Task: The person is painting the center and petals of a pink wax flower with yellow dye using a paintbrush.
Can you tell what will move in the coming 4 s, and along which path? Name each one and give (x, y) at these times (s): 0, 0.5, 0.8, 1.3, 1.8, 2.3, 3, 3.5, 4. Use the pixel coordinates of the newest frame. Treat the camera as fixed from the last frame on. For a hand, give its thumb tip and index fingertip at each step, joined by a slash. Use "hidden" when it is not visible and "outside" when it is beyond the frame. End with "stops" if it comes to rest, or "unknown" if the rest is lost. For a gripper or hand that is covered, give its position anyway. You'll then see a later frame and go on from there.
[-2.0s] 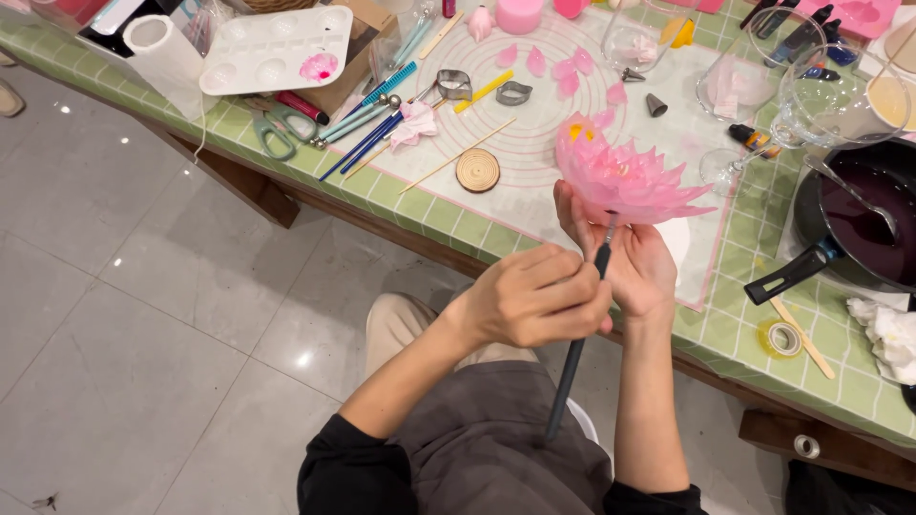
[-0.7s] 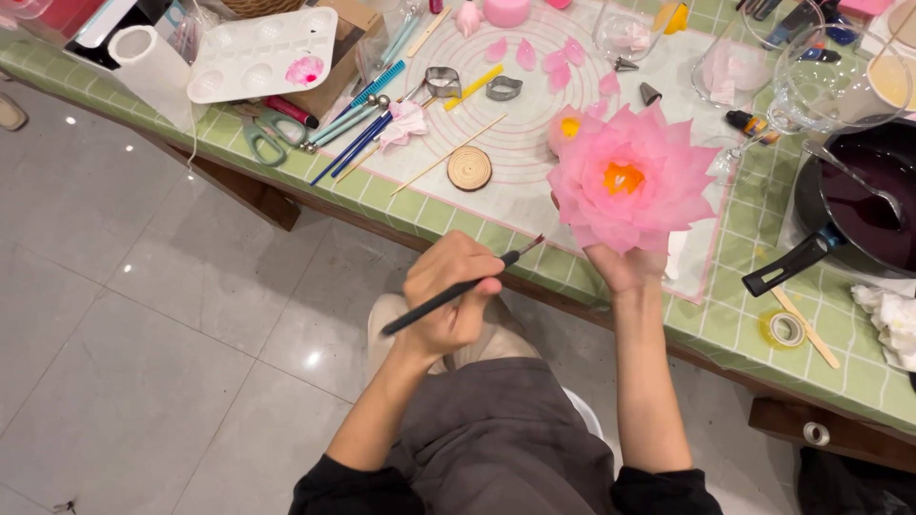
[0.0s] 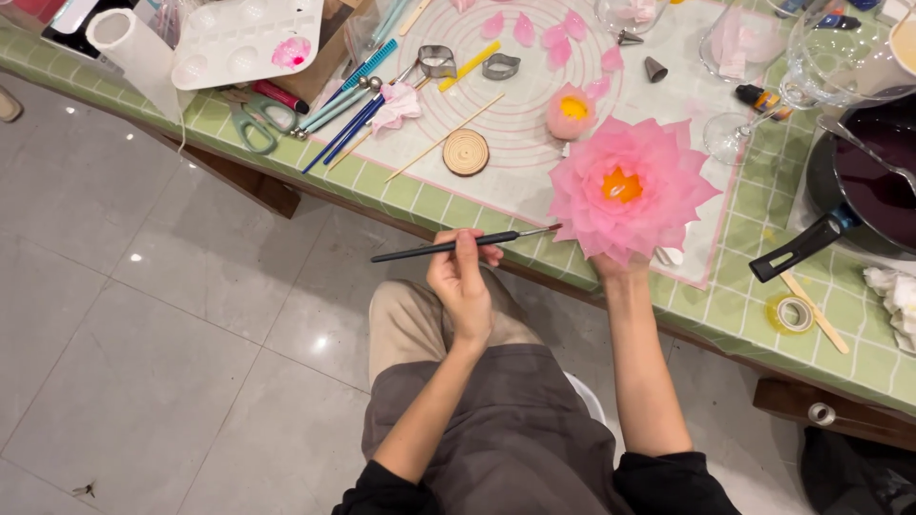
large pink wax lotus flower: (630, 187) (626, 189) (622, 192) (603, 200) (629, 218) (599, 209) (579, 213) (575, 210) (565, 200)
black paintbrush: (464, 245) (476, 250) (470, 254) (478, 275) (454, 304) (562, 267) (521, 204) (517, 199) (529, 228)
left hand: (464, 236)/(478, 238) (475, 242)/(492, 241) (466, 246)/(483, 246) (499, 257)/(503, 257) (479, 293)/(486, 280) (598, 260)/(594, 257) (540, 202)/(546, 213) (532, 193)/(541, 206) (536, 219)/(536, 228)
right hand: (655, 186)/(625, 156) (647, 187)/(617, 162) (643, 185)/(607, 159) (636, 185)/(591, 161) (636, 186)/(590, 168) (598, 198)/(594, 170) (609, 187)/(581, 175) (600, 189)/(569, 173) (602, 178)/(567, 169)

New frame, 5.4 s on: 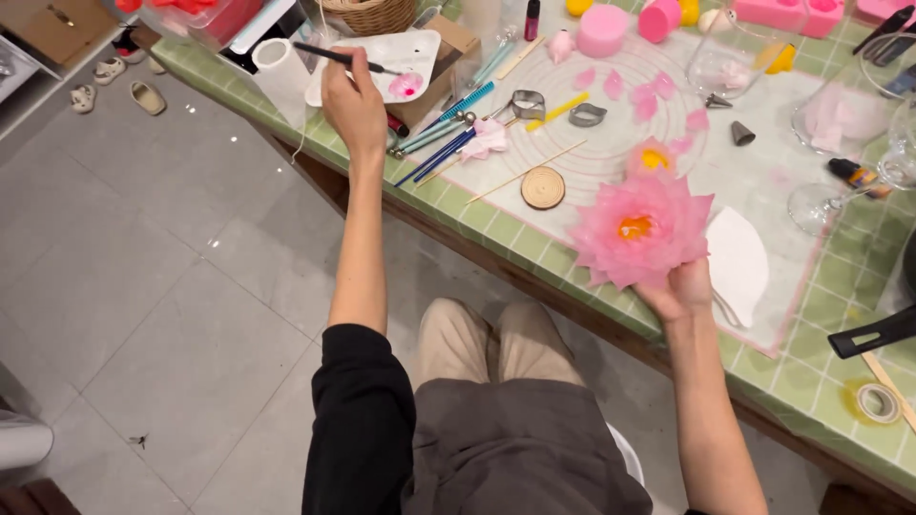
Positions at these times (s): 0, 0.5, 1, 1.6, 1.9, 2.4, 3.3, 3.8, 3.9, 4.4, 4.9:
black paintbrush: (348, 60) (372, 66) (551, 244) (622, 309) (611, 294) (617, 290) (604, 278) (612, 281) (619, 279) (617, 291) (632, 294)
left hand: (356, 51)/(361, 58) (379, 62)/(377, 69) (584, 239)/(582, 236) (654, 312)/(651, 286) (645, 295)/(642, 271) (643, 293)/(638, 277) (636, 278)/(632, 264) (636, 286)/(636, 276) (644, 286)/(639, 271) (652, 294)/(641, 277) (670, 293)/(655, 273)
right hand: (687, 214)/(649, 190) (686, 215)/(646, 193) (695, 218)/(650, 195) (683, 223)/(652, 201) (680, 223)/(651, 202) (680, 222)/(650, 202) (681, 225)/(648, 205) (676, 227)/(644, 208) (676, 228)/(642, 212) (683, 225)/(649, 202) (689, 223)/(645, 202)

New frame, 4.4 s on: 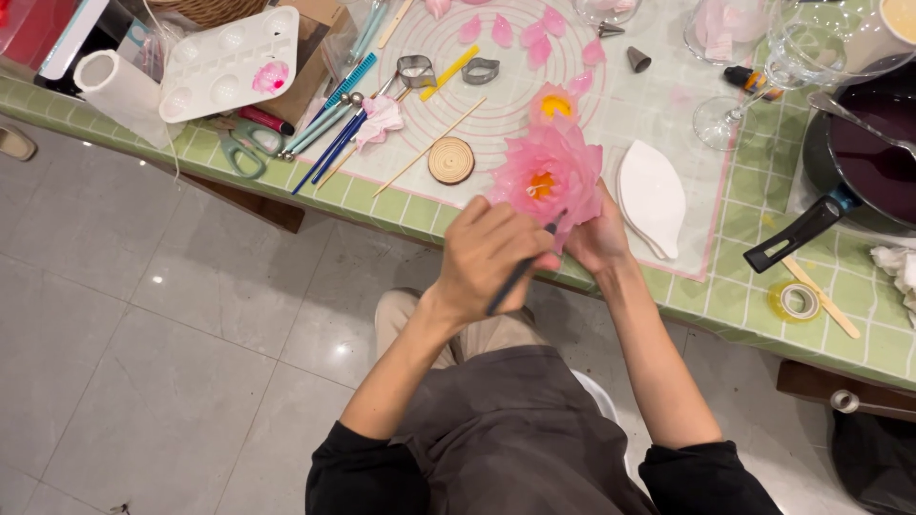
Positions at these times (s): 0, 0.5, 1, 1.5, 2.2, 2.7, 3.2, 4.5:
large pink wax lotus flower: (550, 179) (546, 181) (552, 178) (556, 179) (553, 205) (551, 204) (552, 204) (543, 173)
black paintbrush: (525, 265) (539, 264) (538, 223) (535, 205) (536, 148) (525, 149) (523, 154) (541, 265)
left hand: (559, 258)/(543, 245) (575, 253)/(555, 239) (565, 218)/(549, 211) (548, 200)/(541, 196) (560, 169)/(535, 169) (550, 173)/(529, 178) (554, 171)/(535, 170) (575, 249)/(547, 238)

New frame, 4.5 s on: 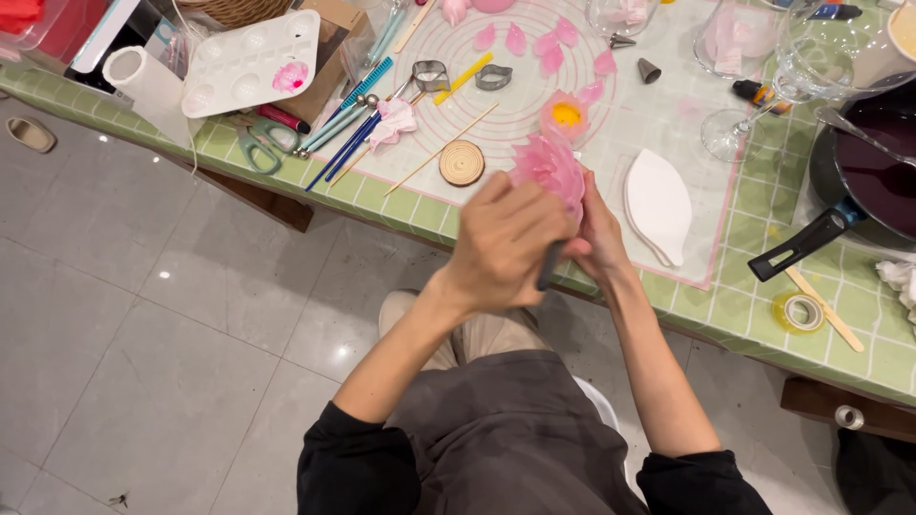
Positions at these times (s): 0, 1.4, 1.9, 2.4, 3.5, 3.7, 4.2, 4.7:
large pink wax lotus flower: (551, 177) (555, 212) (565, 223) (579, 214) (582, 221) (581, 227) (580, 209) (575, 204)
black paintbrush: (550, 263) (500, 86) (548, 102) (504, 73) (477, 71) (486, 73) (446, 74) (495, 116)
left hand: (583, 249)/(556, 237) (532, 97)/(531, 113) (575, 125)/(557, 131) (531, 80)/(528, 92) (465, 37)/(481, 74) (490, 52)/(499, 85) (466, 71)/(482, 91) (526, 115)/(518, 125)
right hand: (592, 175)/(555, 162) (571, 182)/(557, 142) (572, 184)/(553, 152) (580, 194)/(556, 168) (612, 302)/(584, 278) (611, 301)/(581, 279) (589, 181)/(556, 167) (599, 175)/(565, 163)

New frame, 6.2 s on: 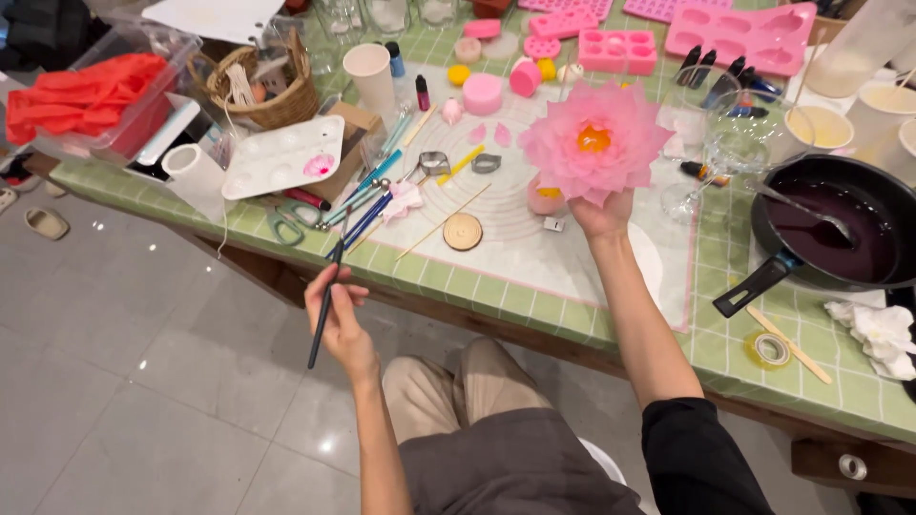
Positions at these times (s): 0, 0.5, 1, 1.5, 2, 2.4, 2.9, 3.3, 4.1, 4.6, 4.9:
large pink wax lotus flower: (595, 142) (563, 176) (578, 192) (560, 204) (566, 205) (574, 211) (584, 208) (587, 209) (595, 213) (578, 217) (583, 220)
black paintbrush: (328, 293) (362, 332) (407, 290) (466, 285) (476, 293) (509, 304) (525, 317) (434, 286) (426, 245) stops
crumpled pink-stained tissue: (402, 199) (402, 199) (402, 199) (402, 199) (402, 199) (402, 199) (402, 199) (402, 199) (402, 199) (348, 139) (377, 192)
left hand: (336, 285)/(334, 268) (364, 308)/(373, 289) (404, 260)/(412, 243) (483, 246)/(479, 242) (483, 250)/(482, 254) (512, 260)/(511, 262) (527, 284)/(526, 283) (446, 243)/(451, 242) (401, 212)/(421, 190) (366, 153)/(358, 169) (379, 202)/(381, 209)
right hand: (630, 149)/(596, 126) (599, 183)/(574, 155) (594, 191)/(574, 175) (591, 193)/(560, 175) (588, 194)/(563, 176) (583, 201)/(569, 179) (590, 202)/(580, 184) (599, 200)/(584, 177) (594, 219)/(586, 203) (600, 235)/(589, 217) (591, 246)/(588, 226)

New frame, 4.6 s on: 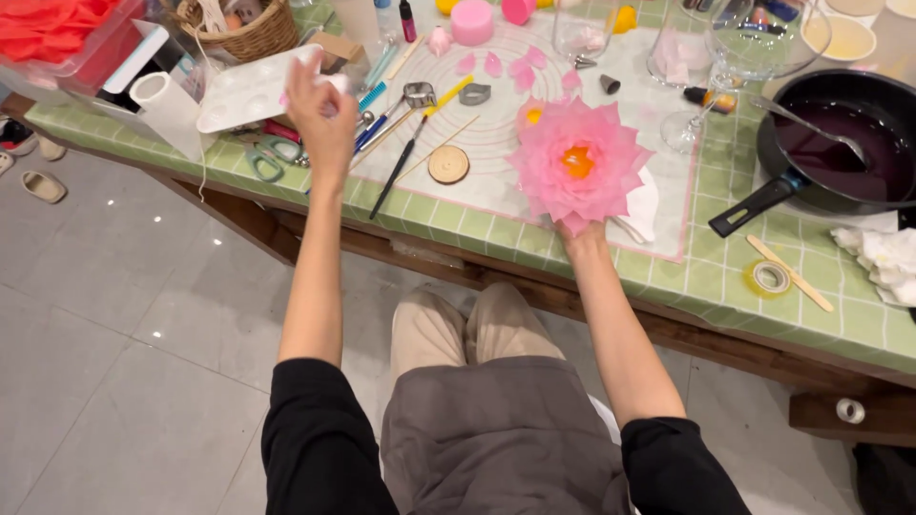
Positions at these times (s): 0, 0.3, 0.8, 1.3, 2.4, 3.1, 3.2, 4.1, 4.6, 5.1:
large pink wax lotus flower: (578, 163) (584, 164) (589, 208) (589, 214) (584, 218) (587, 213) (586, 214) (586, 215) (577, 215) (567, 215)
crumpled pink-stained tissue: (332, 92) (363, 143) (514, 234) hidden hidden (514, 186) (511, 181) (492, 140) (481, 117) (478, 140)
left hand: (348, 99)/(341, 116) (359, 141)/(361, 150) (499, 237)/(509, 225) (500, 259)/(521, 240) (512, 237)/(512, 233) (506, 193)/(513, 183) (506, 195)/(528, 178) (533, 195)/(532, 193) (481, 120)/(487, 110) (482, 148)/(498, 129)
right hand: (603, 181)/(590, 163) (593, 192)/(589, 172) (571, 218)/(589, 191) (560, 220)/(605, 188) (552, 219)/(606, 196) (559, 221)/(590, 191) (563, 229)/(590, 199) (600, 222)/(588, 191) (611, 211)/(584, 183) (604, 210)/(574, 182)

